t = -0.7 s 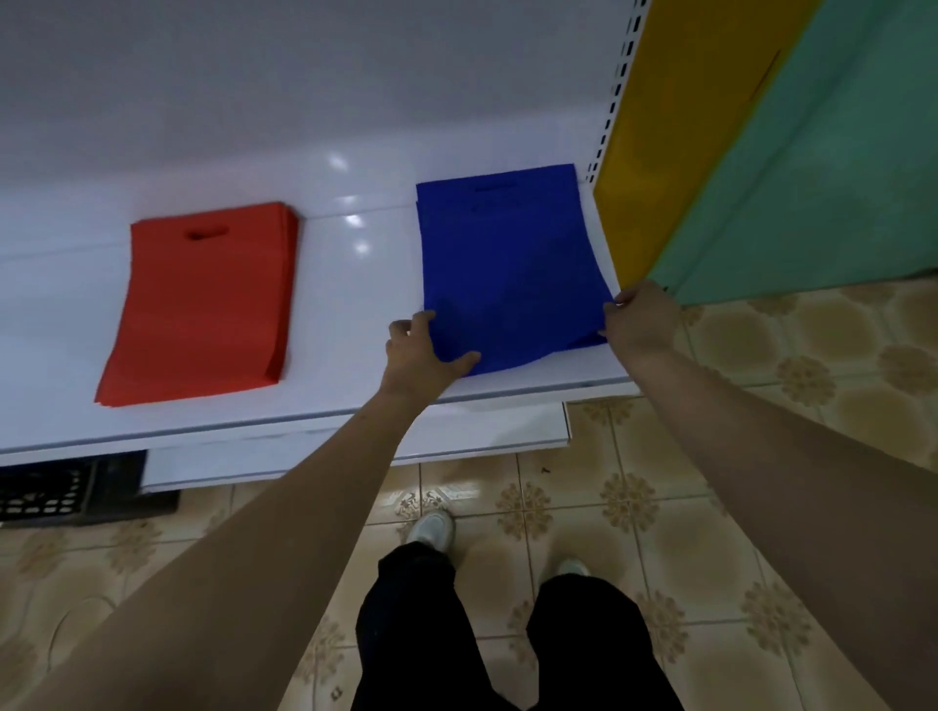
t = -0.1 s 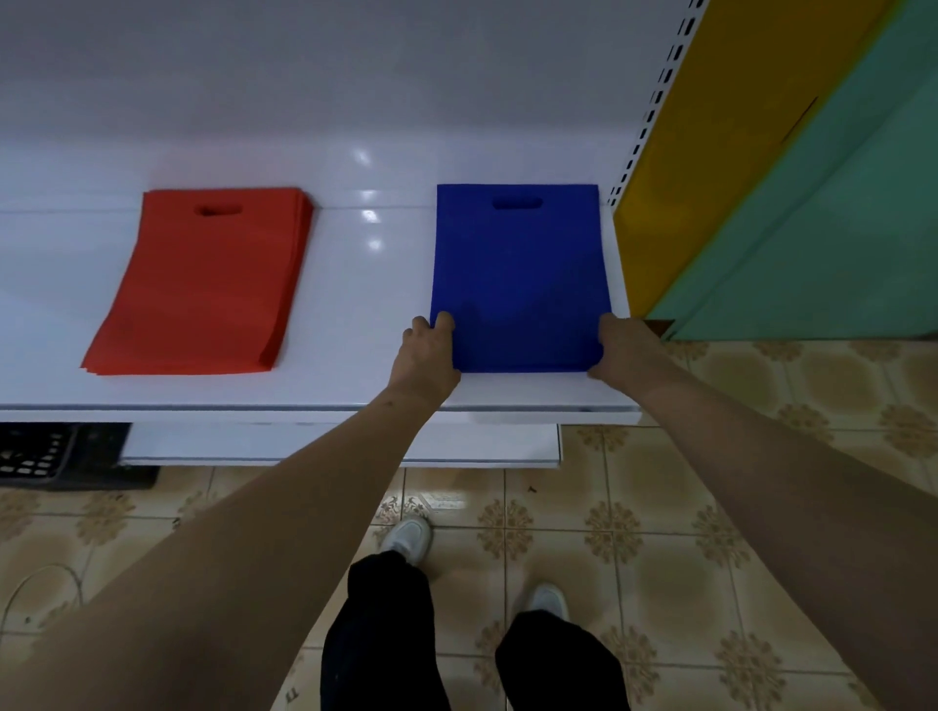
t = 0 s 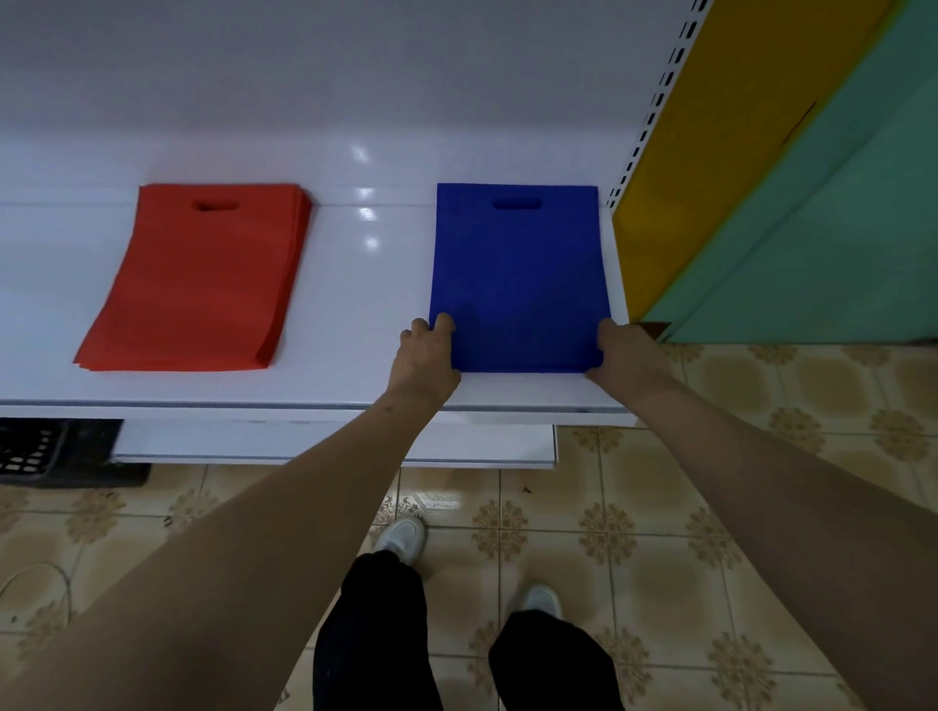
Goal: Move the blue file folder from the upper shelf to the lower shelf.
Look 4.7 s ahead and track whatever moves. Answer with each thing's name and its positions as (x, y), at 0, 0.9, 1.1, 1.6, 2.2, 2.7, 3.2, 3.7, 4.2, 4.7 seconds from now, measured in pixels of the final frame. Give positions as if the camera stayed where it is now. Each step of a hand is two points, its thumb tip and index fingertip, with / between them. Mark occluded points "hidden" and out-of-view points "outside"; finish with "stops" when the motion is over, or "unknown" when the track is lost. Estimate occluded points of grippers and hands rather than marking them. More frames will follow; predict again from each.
stack of blue bags with cut-out handles: (519, 276) (483, 291) stops
left hand: (453, 364)/(446, 324) (77, 421)/(50, 383) (80, 402)/(50, 370) (134, 371)/(109, 340) outside unknown
right hand: (589, 367)/(601, 346) (259, 380)/(302, 332) (235, 387)/(291, 323) (239, 369)/(275, 351) outside unknown

